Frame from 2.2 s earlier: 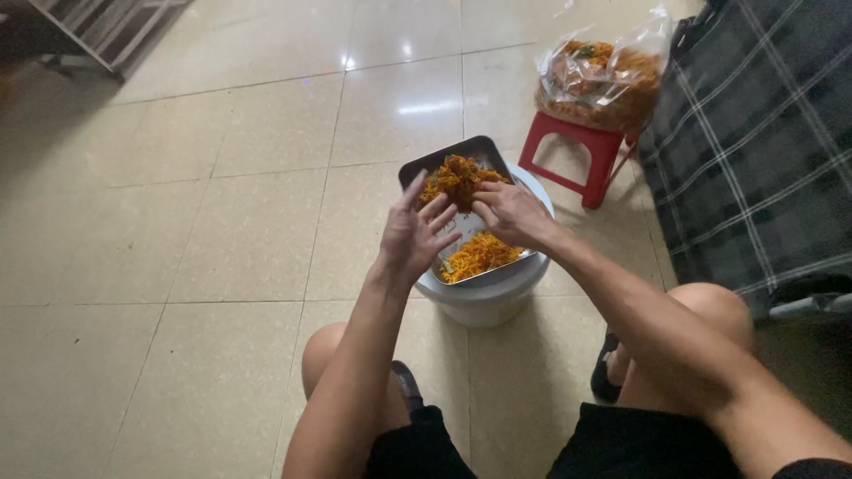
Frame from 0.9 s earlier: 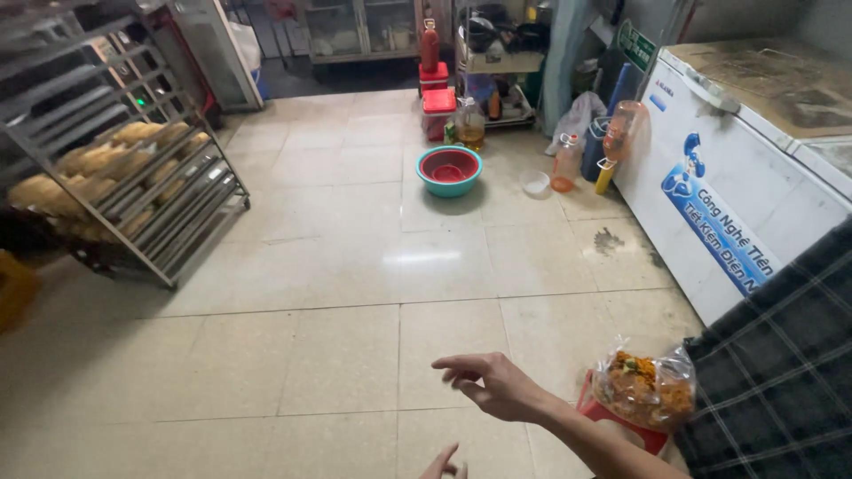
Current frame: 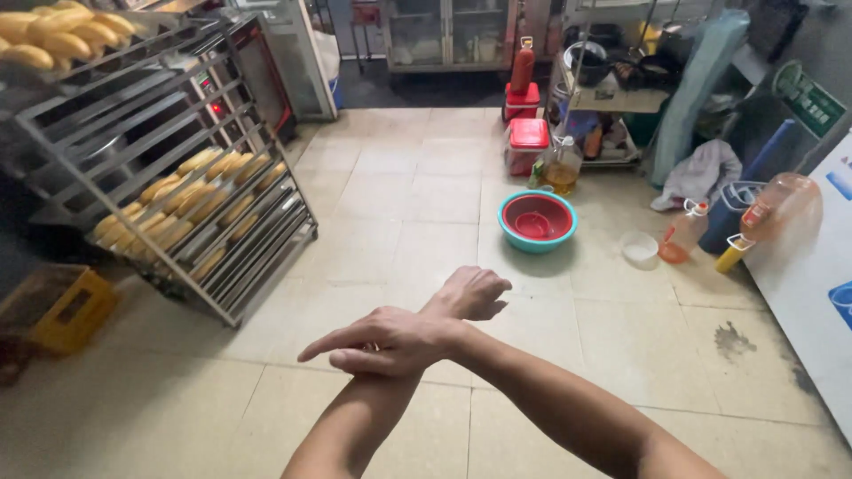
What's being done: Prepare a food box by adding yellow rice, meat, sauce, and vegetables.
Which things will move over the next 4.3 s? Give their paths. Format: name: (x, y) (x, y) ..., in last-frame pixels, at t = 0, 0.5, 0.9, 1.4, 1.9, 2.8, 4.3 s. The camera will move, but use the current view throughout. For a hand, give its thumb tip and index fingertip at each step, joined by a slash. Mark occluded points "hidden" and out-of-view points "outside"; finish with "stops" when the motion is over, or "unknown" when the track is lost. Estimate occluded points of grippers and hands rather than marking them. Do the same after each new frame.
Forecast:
left hand: (504, 305)/(500, 296) (401, 234)/(412, 226) (349, 150)/(360, 145) (328, 84)/(337, 81) (363, 52)/(373, 51) (387, 33)/(397, 33) outside/(413, 4)
right hand: (340, 355)/(307, 348) (192, 231)/(172, 214) (156, 109)/(138, 81) (160, 55)/(139, 23) (236, 6)/outside outside unknown

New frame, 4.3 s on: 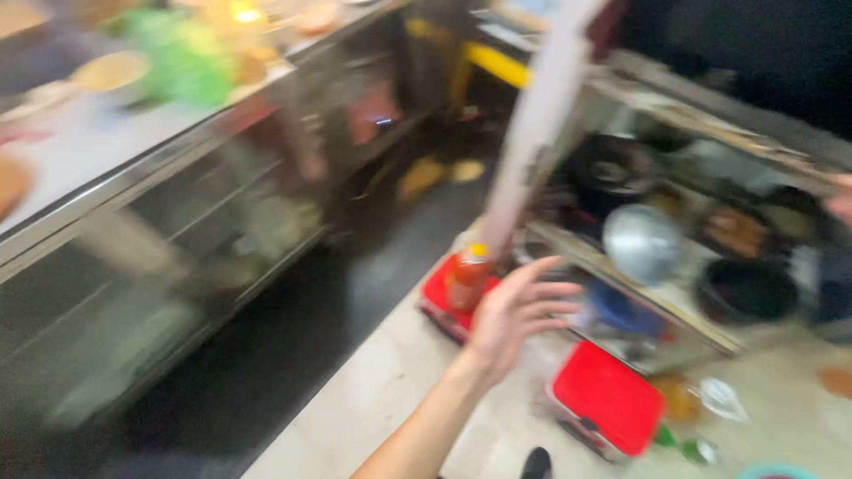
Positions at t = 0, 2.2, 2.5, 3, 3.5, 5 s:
white foam clamshell box: hidden (692, 235) (569, 321) (563, 390) (576, 358) (607, 346)
red cooler lid: (607, 397) (607, 397) (607, 397) (655, 431) (695, 404) hidden
left hand: (521, 264)/(554, 255) (582, 274)/(574, 259) (521, 304)/(519, 301) (531, 352)/(534, 352) (543, 329)/(544, 332) (600, 309)/(589, 297)

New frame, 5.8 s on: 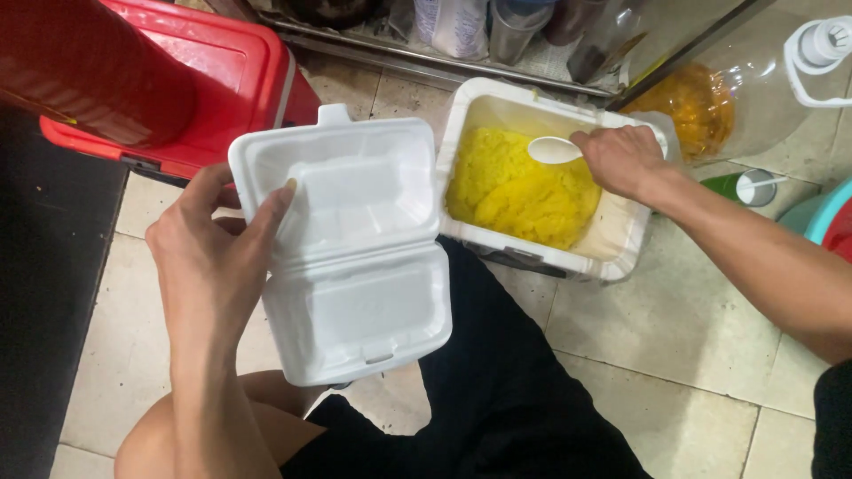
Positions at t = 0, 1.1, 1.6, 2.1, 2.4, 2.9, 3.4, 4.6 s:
white foam clamshell box: (346, 250) (382, 294) (452, 322) (440, 325) (424, 318) (402, 274) (444, 247) (419, 223)
white plastic rice paddle: (562, 150) (584, 154) (555, 146) (531, 159) (530, 158) (545, 146) (480, 126) (397, 187)
left hand: (288, 192)/(255, 173) (336, 224)/(303, 183) (424, 245)/(414, 218) (419, 248)/(408, 225) (397, 236)/(396, 215) (350, 203)/(364, 197) (335, 178)/(379, 166) (327, 183)/(371, 154)
right hand: (597, 157)/(568, 141) (603, 175)/(603, 167) (571, 151)/(578, 156) (533, 158)/(539, 172) (532, 159)/(536, 172) (551, 155)/(533, 158) (531, 152)/(501, 122) (431, 213)/(422, 201)

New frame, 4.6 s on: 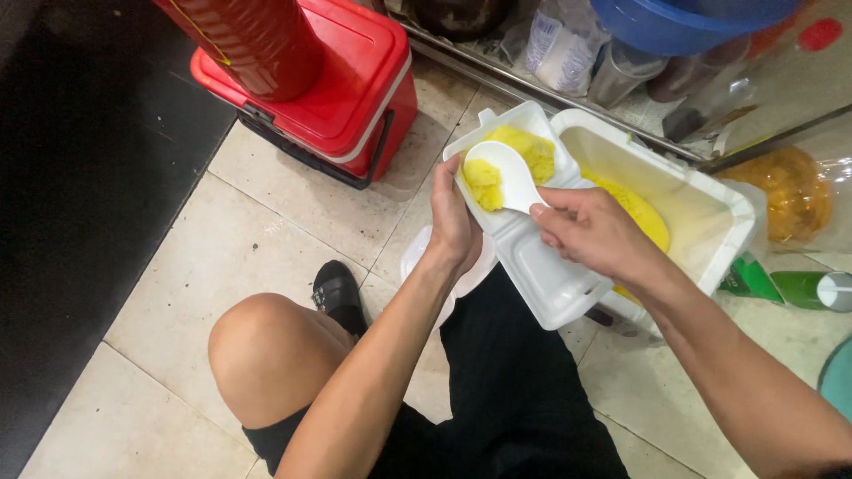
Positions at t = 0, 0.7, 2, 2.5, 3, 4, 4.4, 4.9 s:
white foam clamshell box: (530, 213) (524, 205) (411, 71) (474, 25) stops
white foam clamshell box: (437, 270) (437, 270) (437, 270) (437, 270) (541, 236) (625, 249) (618, 248) (640, 247)
white plastic rice paddle: (513, 180) hidden (595, 231) (608, 215) (610, 211) (630, 230) (620, 243) (694, 222)
left hand: (451, 157)/(495, 146) (384, 162)/(439, 141) (387, 77)/(386, 86) (411, 110)/(398, 105) (483, 212)/(470, 199) (500, 216)/(498, 185) (494, 202)/(496, 186) (514, 183)/(509, 165)
right hand: (538, 211)/(527, 201) (609, 233)/(606, 192) (600, 235)/(593, 227) (588, 222)/(609, 231) (602, 226)/(618, 220) (634, 231)/(628, 241) (624, 248)/(628, 259) (697, 238)/(694, 246)

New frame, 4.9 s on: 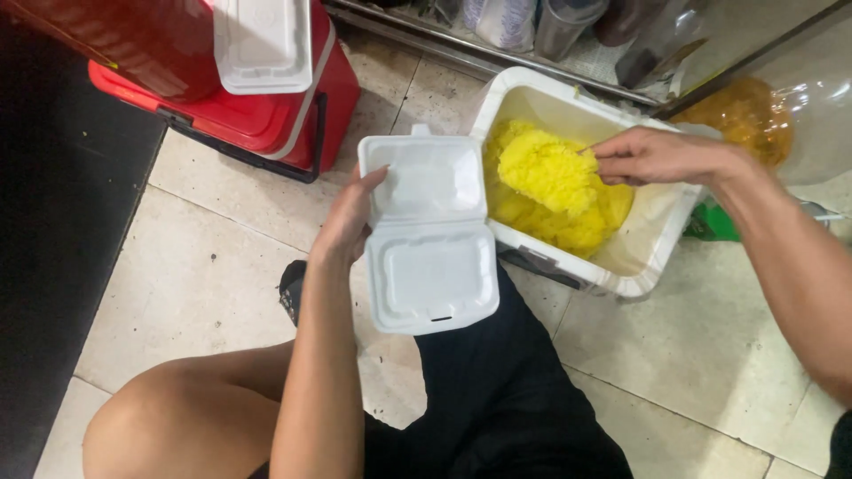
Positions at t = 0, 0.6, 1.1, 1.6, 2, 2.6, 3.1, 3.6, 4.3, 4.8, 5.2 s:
white foam clamshell box: (262, 43) (262, 43) (262, 43) (262, 43) (262, 43) (329, 103) (301, 147) (255, 143) (215, 135) (262, 132) (194, 288)
white foam clamshell box: (427, 230) (509, 214) (456, 227) (413, 189) (405, 170) (286, 223) (288, 224) (282, 254) (279, 253) (306, 269) hidden
red cooler lid: (255, 7) (255, 7) (255, 7) (255, 7) (255, 7) (255, 7) (255, 7) outside (446, 58) (626, 206) (613, 210)
white plastic rice paddle: (583, 157) (538, 159) (537, 105) (517, 152) (501, 189) (477, 245) (477, 245) (477, 245) (477, 245) hidden hidden
left hand: (389, 172)/(390, 152) (418, 151)/(448, 142) (359, 194)/(389, 172) (309, 215)/(342, 160) (335, 222)/(385, 174) (266, 220)/(288, 204) (242, 205)/(287, 196) (237, 209)/(261, 185) (206, 212)/(233, 174) (250, 207)/(276, 175) (221, 360)/(245, 320)
right hand: (591, 172)/(592, 180) (607, 169)/(577, 139) (566, 142)/(556, 113) (461, 219)/(455, 158) (426, 167)/(460, 90) (336, 117)/(362, 111) (335, 125)/(333, 102) outside/(390, 5) (560, 111)/(555, 78) (734, 260)/(724, 233) (638, 241)/(666, 197)

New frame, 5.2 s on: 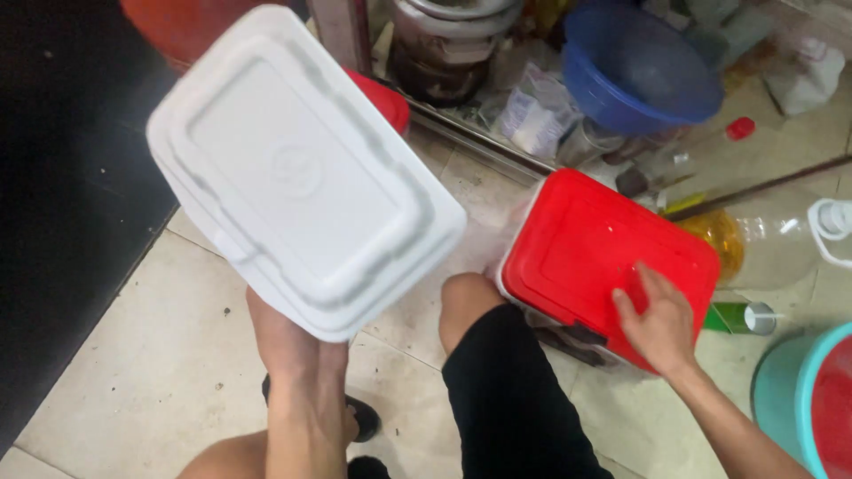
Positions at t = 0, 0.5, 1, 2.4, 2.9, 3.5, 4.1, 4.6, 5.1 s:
white foam clamshell box: (304, 170) (136, 251) outside hidden hidden hidden hidden hidden hidden
red cooler lid: (612, 266) (556, 242) hidden hidden hidden hidden hidden hidden hidden
left hand: (289, 250)/(308, 230) (207, 278)/(224, 259) outside outside outside outside unknown
right hand: (627, 296)/(657, 268) (517, 279)/(514, 264) outside unknown

